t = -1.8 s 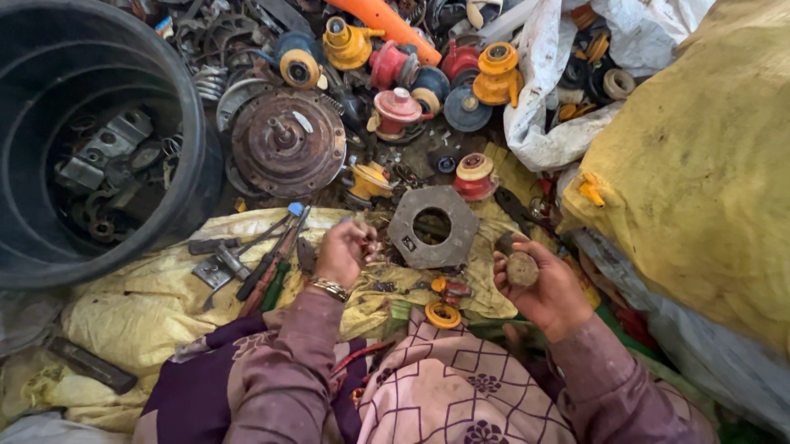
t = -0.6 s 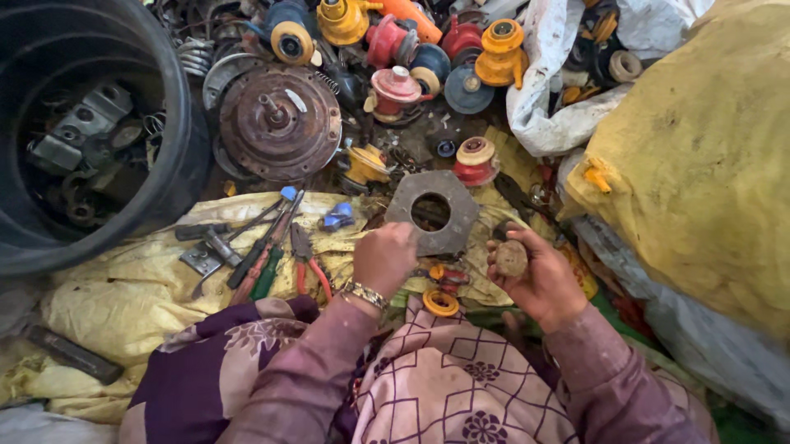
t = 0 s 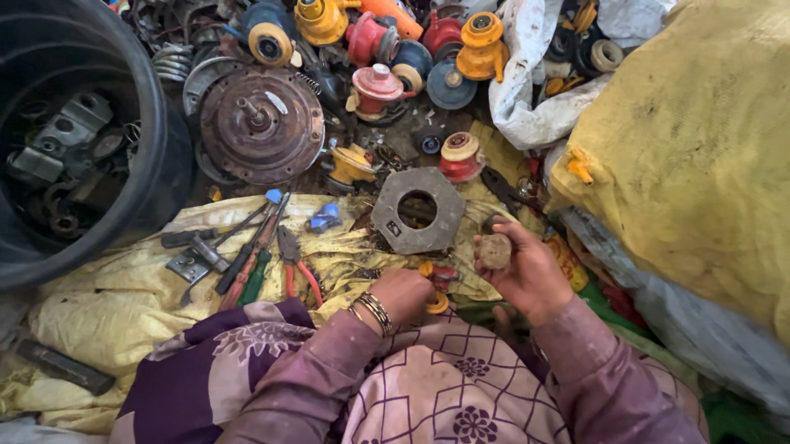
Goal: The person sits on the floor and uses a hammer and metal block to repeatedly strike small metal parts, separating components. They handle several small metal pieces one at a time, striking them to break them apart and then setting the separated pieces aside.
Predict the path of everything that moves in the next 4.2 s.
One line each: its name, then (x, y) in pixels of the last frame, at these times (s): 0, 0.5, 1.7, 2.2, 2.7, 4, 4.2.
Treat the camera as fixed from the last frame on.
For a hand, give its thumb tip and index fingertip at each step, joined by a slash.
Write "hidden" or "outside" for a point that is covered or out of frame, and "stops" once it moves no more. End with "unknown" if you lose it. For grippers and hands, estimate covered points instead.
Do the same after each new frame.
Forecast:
wooden-handled hammer: (494, 245) (509, 237) (503, 242) (502, 241) stops
orange plastic ring: (436, 302) (396, 295) hidden hidden hidden hidden hidden
left hand: (430, 309)/(426, 304) (423, 272)/(404, 264) (450, 295)/(463, 276) (447, 283)/(439, 279) (445, 289)/(459, 275) (416, 243)/(410, 237) (456, 294)/(436, 281)

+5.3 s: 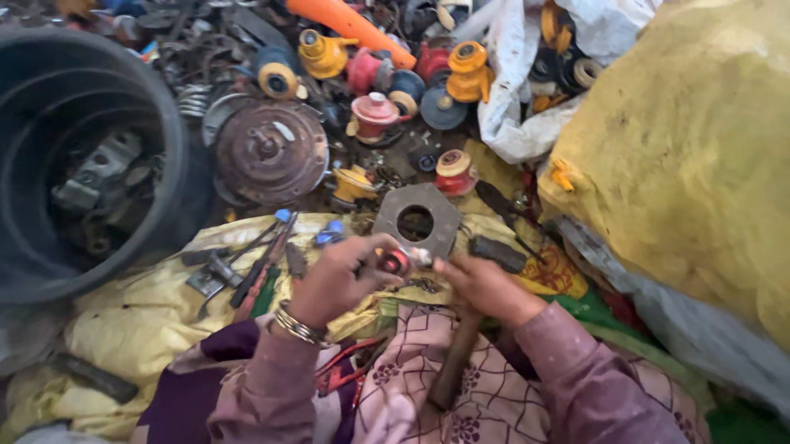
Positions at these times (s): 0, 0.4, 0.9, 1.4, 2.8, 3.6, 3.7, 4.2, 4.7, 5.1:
small red metal valve body: (396, 260) (425, 268) (408, 251) (402, 264) (298, 282) (253, 281) (260, 280) (343, 272) (352, 280) (359, 287)
small orange plastic knob: hidden (401, 250) (397, 243) (390, 249) (293, 267) (270, 263) (267, 262) (340, 243) (396, 287) (395, 295)
left hand: (395, 281)/(395, 247) (395, 321)/(390, 307) (373, 293)/(375, 295) (369, 284)/(376, 288) (294, 274)/(322, 275) (253, 254)/(273, 260) (259, 250)/(282, 257) (332, 250)/(350, 257) (372, 269)/(377, 292) (371, 285)/(377, 289)
right hand: (446, 271)/(443, 280) (434, 272)/(420, 254) (417, 270)/(416, 242) (414, 271)/(410, 258) (368, 275)/(352, 264) outside/(13, 408) (144, 391)/(165, 323) (424, 240)/(413, 248) (406, 256)/(418, 294) (391, 278)/(404, 309)

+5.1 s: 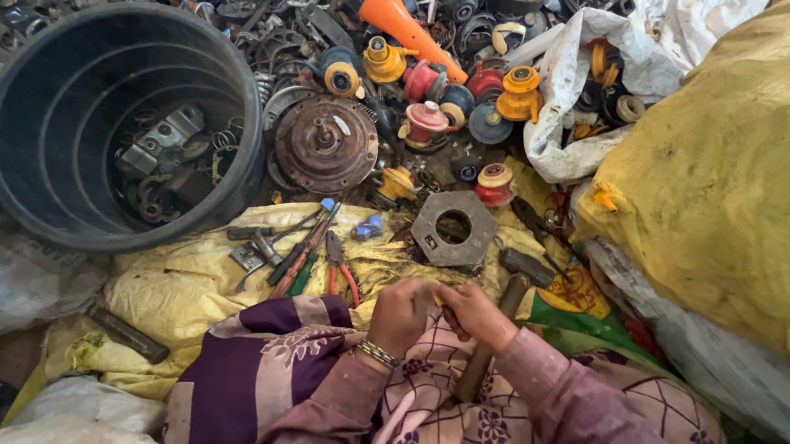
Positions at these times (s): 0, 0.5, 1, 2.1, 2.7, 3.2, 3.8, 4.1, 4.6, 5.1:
small red metal valve body: (413, 284) (417, 294) (353, 263) (396, 272) (408, 276) (424, 272) (436, 261) (436, 261) (443, 266) (440, 275)
small orange plastic knob: (437, 298) (431, 294) (609, 221) (474, 287) hidden hidden hidden hidden hidden hidden
left hand: (428, 283)/(427, 289) (414, 260)/(413, 294) (348, 238)/(371, 267) (375, 243)/(392, 272) (370, 242)/(420, 258) (408, 259)/(424, 257) (425, 265)/(427, 252) (423, 263)/(420, 259) (427, 265)/(425, 261) (421, 262)/(439, 274)
right hand: (436, 281)/(445, 313) (437, 283)/(443, 296) (582, 230)/(579, 249) (483, 286)/(490, 287) (470, 264)/(471, 263) (426, 307)/(432, 293) (470, 266)/(455, 283) (474, 254)/(460, 268) (470, 257)/(466, 269) (471, 256)/(464, 278)

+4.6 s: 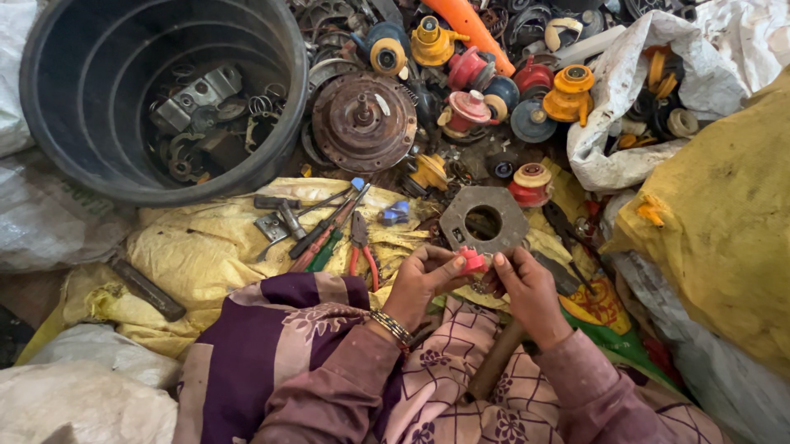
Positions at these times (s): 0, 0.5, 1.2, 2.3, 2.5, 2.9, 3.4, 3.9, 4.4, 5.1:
small red metal valve body: (470, 261) (466, 270) (467, 283) (476, 277) (496, 266) (521, 258) (534, 249) (537, 234) (537, 234) (532, 230)
red-handled pliers: (362, 245) (362, 245) (362, 245) (362, 245) (362, 245) (366, 247) (373, 243) (466, 273) (494, 273) (490, 269)
left hand: (455, 258)/(453, 254) (449, 254)/(465, 270) (453, 264)/(470, 291) (475, 286)/(473, 274) (401, 256)/(375, 245) (369, 245)/(355, 248) (374, 243)/(357, 250) (453, 288)/(467, 270) (471, 303)/(477, 287) (473, 292)/(470, 283)
right hand: (499, 256)/(493, 268) (501, 254)/(490, 277) (493, 260)/(486, 280) (495, 257)/(494, 280) (515, 245)/(505, 271) (545, 239)/(524, 268) (550, 236)/(531, 261) (559, 228)/(533, 249) (546, 228)/(528, 251) (532, 232)/(525, 255)

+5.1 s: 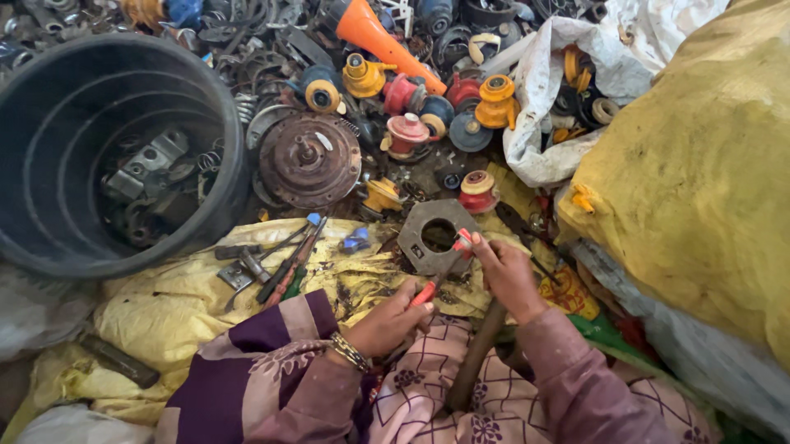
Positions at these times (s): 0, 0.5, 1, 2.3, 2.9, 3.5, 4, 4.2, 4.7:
wooden-handled hammer: (489, 329) (489, 329) (492, 331) (440, 256) (463, 255) (431, 280) (526, 327) (500, 342) (495, 353)
small red metal valve body: (464, 241) (378, 244) (405, 225) (403, 227) (400, 228) (385, 243) stops
red-handled pliers: (433, 284) (361, 307) (381, 278) (392, 268) (391, 270) (405, 279) (362, 288) (366, 297) (413, 315)
left hand: (429, 307)/(427, 298) (394, 335)/(381, 326) (386, 305)/(373, 292) (394, 297)/(380, 280) (390, 305)/(375, 286) (402, 305)/(388, 290) (345, 310)/(337, 314) (348, 315)/(339, 315) (406, 351)/(385, 328)
right hand: (476, 239)/(475, 262) (523, 302)/(517, 306) (452, 320)/(473, 313) (416, 290)/(427, 238) (434, 285)/(452, 235) (413, 304)/(405, 256) (486, 328)/(489, 295) (473, 358)/(473, 344) (451, 301)/(442, 316)

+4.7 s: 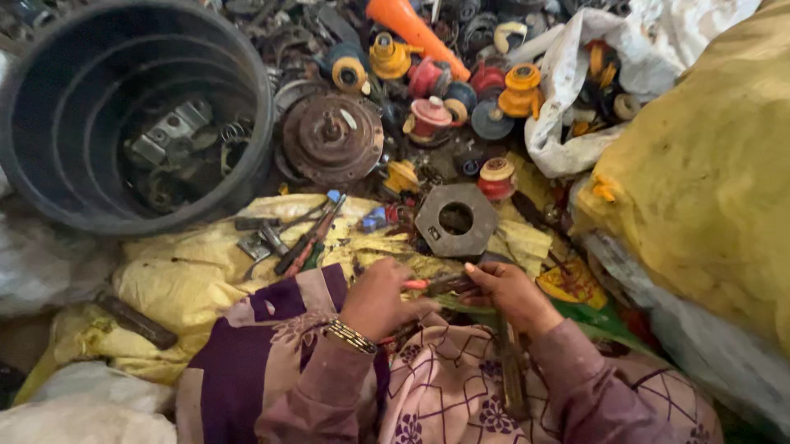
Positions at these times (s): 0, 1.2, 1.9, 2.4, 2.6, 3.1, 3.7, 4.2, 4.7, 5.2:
red-handled pliers: (426, 285) (341, 285) stops
left hand: (430, 306)/(408, 285) (445, 353)/(444, 342) (462, 321)/(458, 326) (463, 315)/(461, 305) (419, 303)/(419, 306) (392, 425)/(387, 415) outside (448, 420)/(439, 412) (451, 437)/(450, 422) (456, 433)/(445, 430)
right hand: (472, 265)/(462, 280) (457, 418)/(460, 422) (458, 419)/(459, 419) (459, 348)/(462, 350) (443, 382)/(435, 369) (457, 404)/(455, 387) (448, 349)/(444, 340) (452, 347)/(454, 347) (441, 364)/(445, 364) (422, 376)/(409, 370)

